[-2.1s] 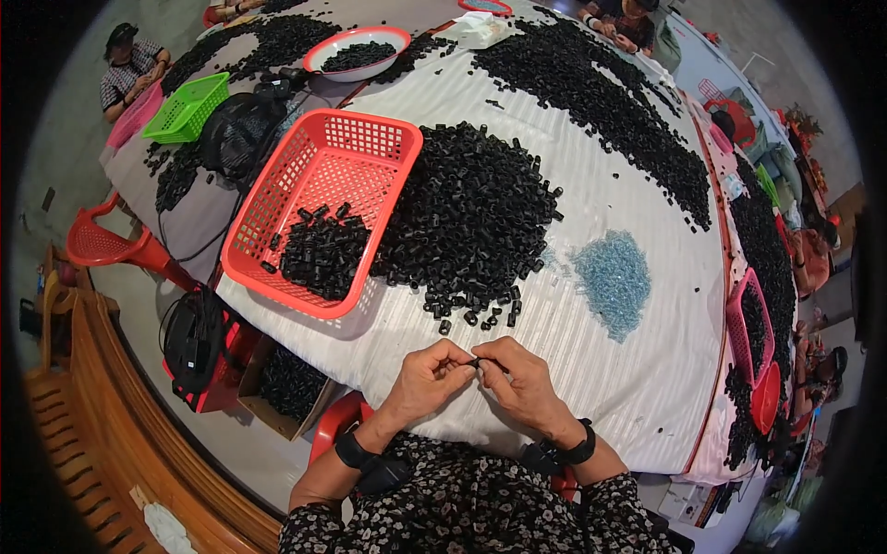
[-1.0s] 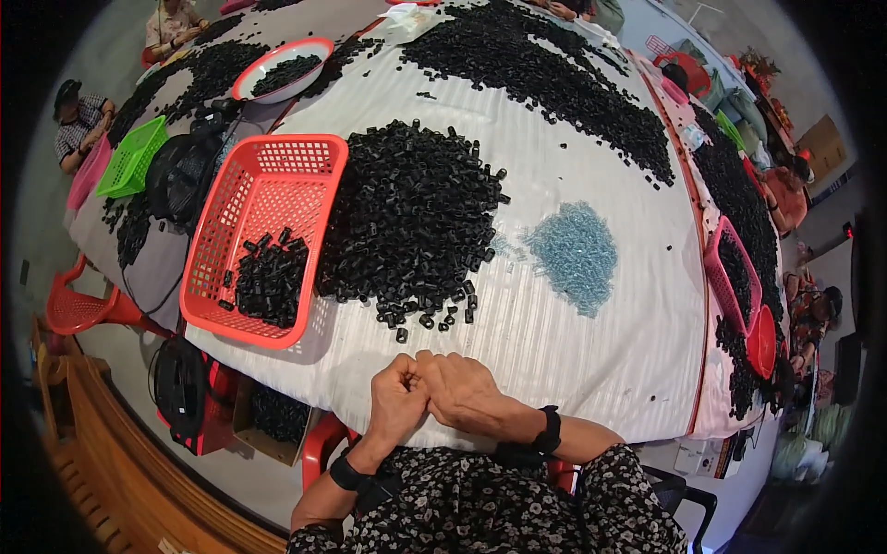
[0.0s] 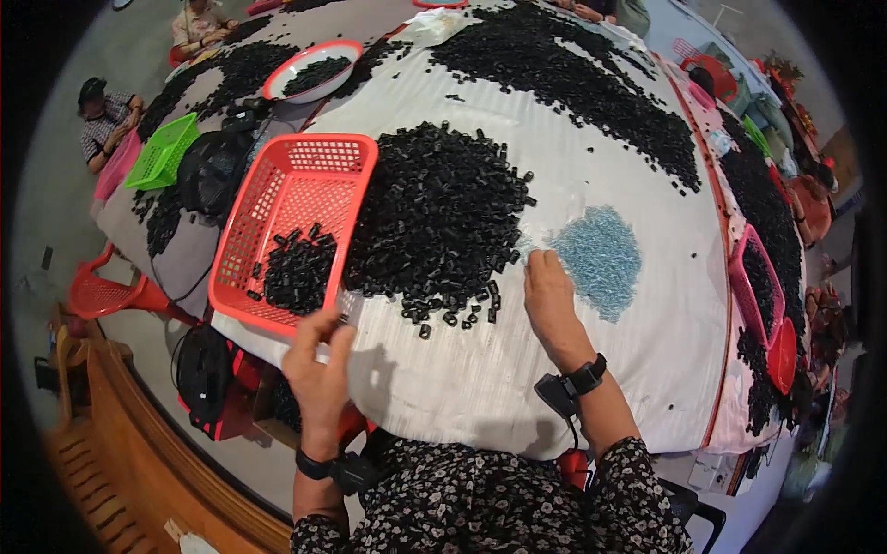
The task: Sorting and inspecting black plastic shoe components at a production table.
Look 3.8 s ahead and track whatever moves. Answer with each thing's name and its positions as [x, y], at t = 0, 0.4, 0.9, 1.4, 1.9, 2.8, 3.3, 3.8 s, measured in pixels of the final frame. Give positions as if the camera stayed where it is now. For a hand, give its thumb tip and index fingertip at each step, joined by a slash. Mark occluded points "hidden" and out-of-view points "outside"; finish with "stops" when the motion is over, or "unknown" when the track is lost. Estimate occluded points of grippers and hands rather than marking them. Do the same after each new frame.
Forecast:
small black plastic cap: [425, 331] [425, 331] [429, 334] [463, 357] [450, 349] [462, 360] [462, 373] [465, 379]
tiny translucent blue insert: hidden hidden [517, 280] [470, 354] [462, 358] hidden hidden hidden
left hand: [346, 330]/[336, 312] [358, 328]/[340, 313] [430, 344]/[423, 331] [457, 363]/[459, 354] [452, 355]/[448, 347] [460, 368]/[461, 353] [458, 378]/[455, 369] [458, 384]/[457, 379]
right hand: [529, 271]/[531, 266] [539, 272]/[540, 264] [520, 283]/[523, 282] [478, 350]/[471, 352] [472, 365]/[468, 360] [474, 353]/[474, 353] [469, 369]/[471, 368] [470, 381]/[474, 375]

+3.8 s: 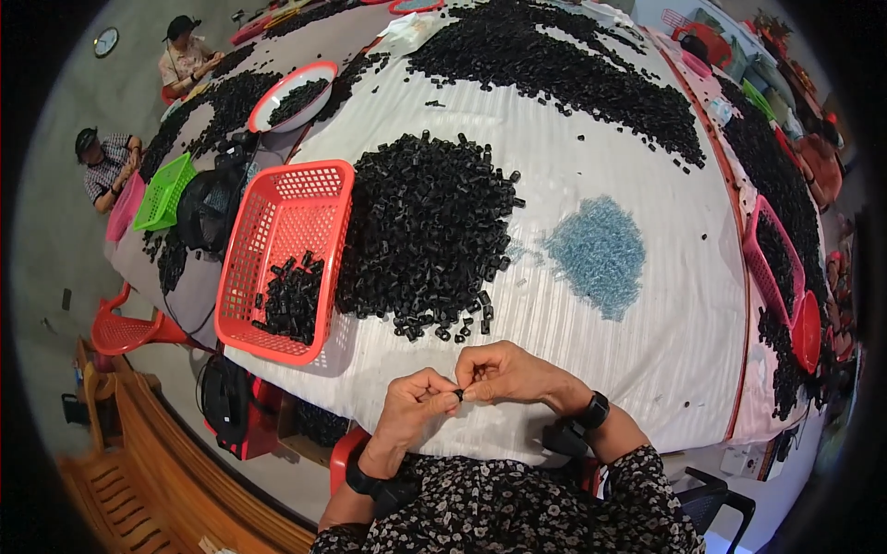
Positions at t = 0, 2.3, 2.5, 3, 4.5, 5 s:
small black plastic cap: [459, 393] hidden hidden hidden [444, 362] [404, 343]
left hand: [454, 397]/[453, 392] outside unknown
right hand: [463, 396]/[468, 389] [477, 338]/[478, 335] [479, 336]/[480, 331] [478, 335]/[481, 331] [454, 363]/[456, 353] [477, 339]/[465, 325]

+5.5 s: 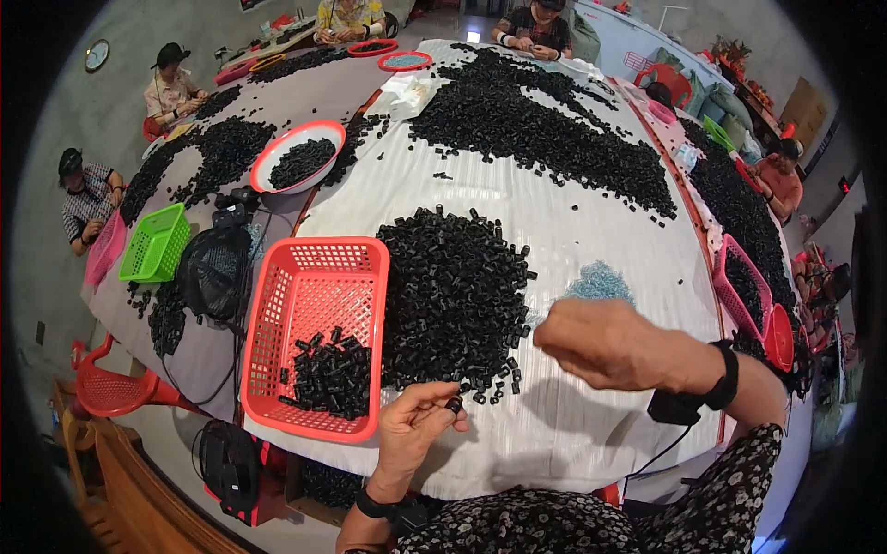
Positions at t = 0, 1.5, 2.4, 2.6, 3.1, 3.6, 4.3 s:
small black plastic cap: [455, 404] [451, 419] [449, 419] [447, 419] [440, 420] [441, 421] [448, 419]
left hand: [448, 412]/[449, 388] [451, 423]/[451, 413] [443, 421]/[448, 412] [440, 420]/[448, 412] [430, 420]/[441, 413] [431, 420]/[443, 414] [443, 422]/[448, 412]
right hand: [557, 354]/[552, 344] [544, 353]/[541, 347] [486, 336]/[483, 332] [489, 414]/[485, 409] [463, 325]/[460, 323] [515, 397]/[515, 392] [510, 429]/[507, 428]

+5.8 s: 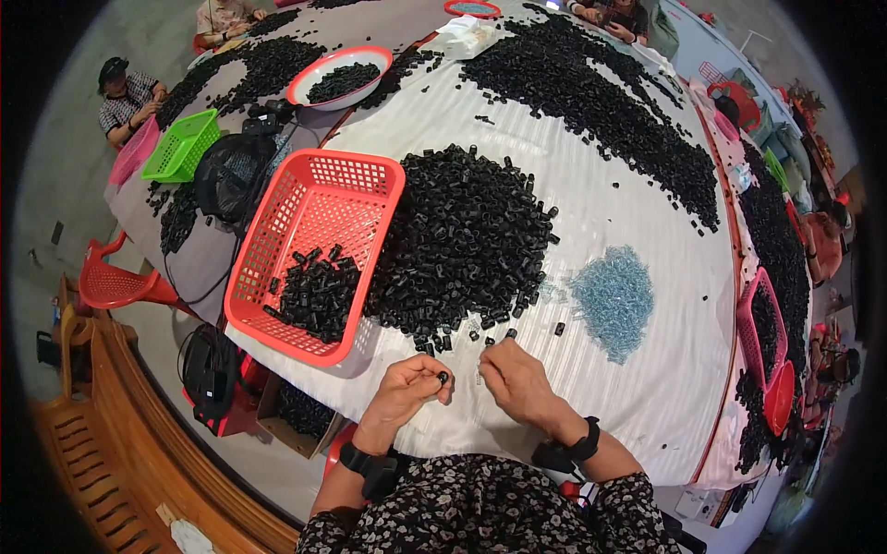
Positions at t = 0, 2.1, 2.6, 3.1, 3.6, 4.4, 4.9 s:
small black plastic cap: [442, 377] [459, 377] [462, 377] [462, 378] hidden hidden hidden
left hand: [436, 380]/[446, 374] [459, 380]/[458, 376] [459, 382]/[456, 378] [461, 381]/[454, 380] [456, 384]/[446, 390] [456, 378]/[452, 387] [459, 378]/[454, 385]
right hand: [483, 370]/[486, 363] [468, 386]/[467, 375] [471, 379]/[467, 369] [471, 389]/[465, 375] [459, 403]/[461, 381] [458, 393]/[461, 376] [457, 393]/[463, 378]

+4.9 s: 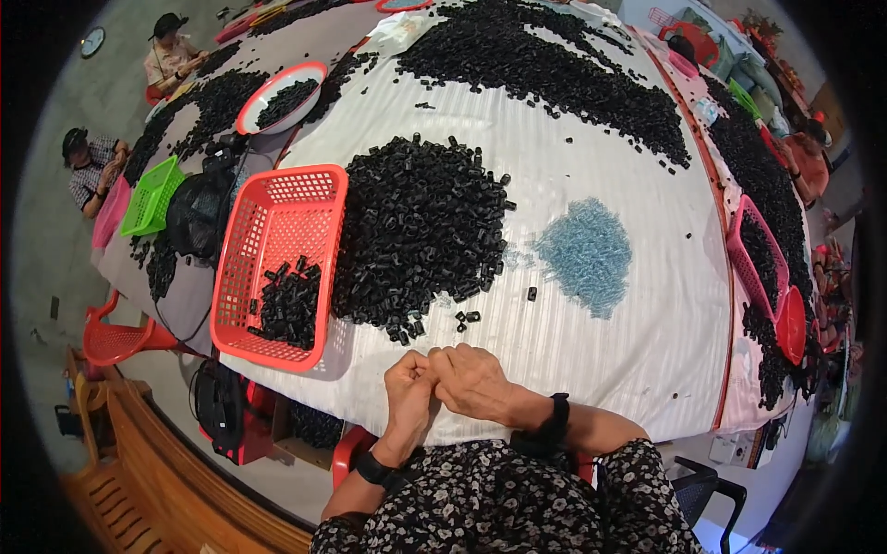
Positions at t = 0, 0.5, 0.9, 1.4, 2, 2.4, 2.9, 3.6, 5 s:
small black plastic cap: hidden [444, 371] hidden hidden hidden [429, 357] [425, 355] [419, 372] [432, 367]
left hand: [440, 362]/[436, 369] [439, 368]/[440, 369] [440, 372]/[442, 370] [438, 369]/[439, 370] [435, 367]/[435, 369] [420, 359]/[421, 361] [417, 360]/[417, 359] [422, 374]/[420, 373] [426, 373]/[426, 374]
right hand: [439, 378]/[440, 361] [443, 377]/[445, 351] [443, 380]/[445, 358] [438, 379]/[444, 363] [439, 380]/[435, 354] [425, 375]/[428, 341] [431, 366]/[425, 340] [424, 388]/[425, 372] [435, 369]/[432, 360]

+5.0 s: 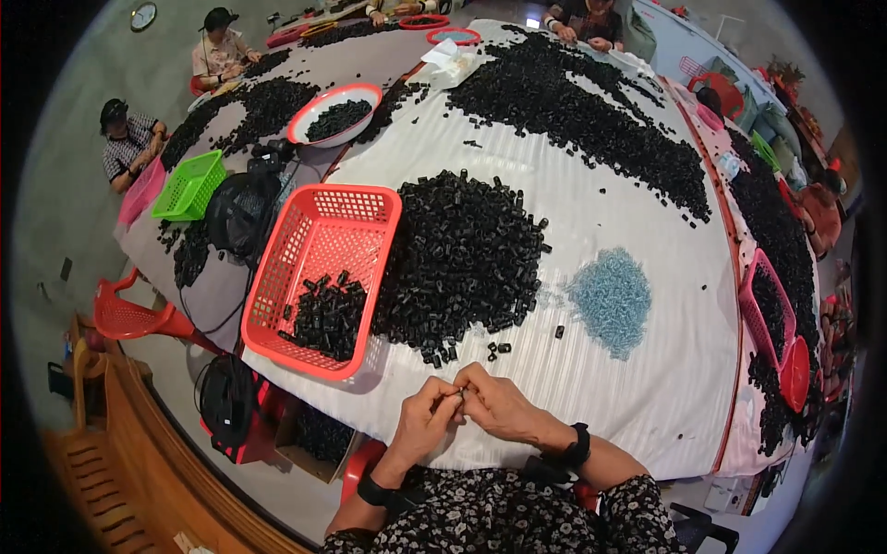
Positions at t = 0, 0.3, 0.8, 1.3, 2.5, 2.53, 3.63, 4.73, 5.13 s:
small black plastic cap: [460, 393] [453, 396] [451, 389] [457, 388] [437, 400] [437, 399] hidden hidden hidden
left hand: [454, 398]/[453, 399] [451, 399]/[451, 402] [449, 390]/[451, 389] [450, 389]/[452, 387] [457, 396]/[452, 401] [457, 395]/[452, 399] [328, 332]/[324, 326] [434, 368]/[435, 359] [439, 380]/[437, 366]
right hand: [464, 395]/[462, 386] [459, 401]/[461, 389] [463, 391]/[457, 385] [470, 388]/[465, 385] [456, 410]/[452, 395] [455, 408]/[451, 393] [499, 368]/[494, 360] [513, 357]/[513, 350] [517, 357]/[520, 349]

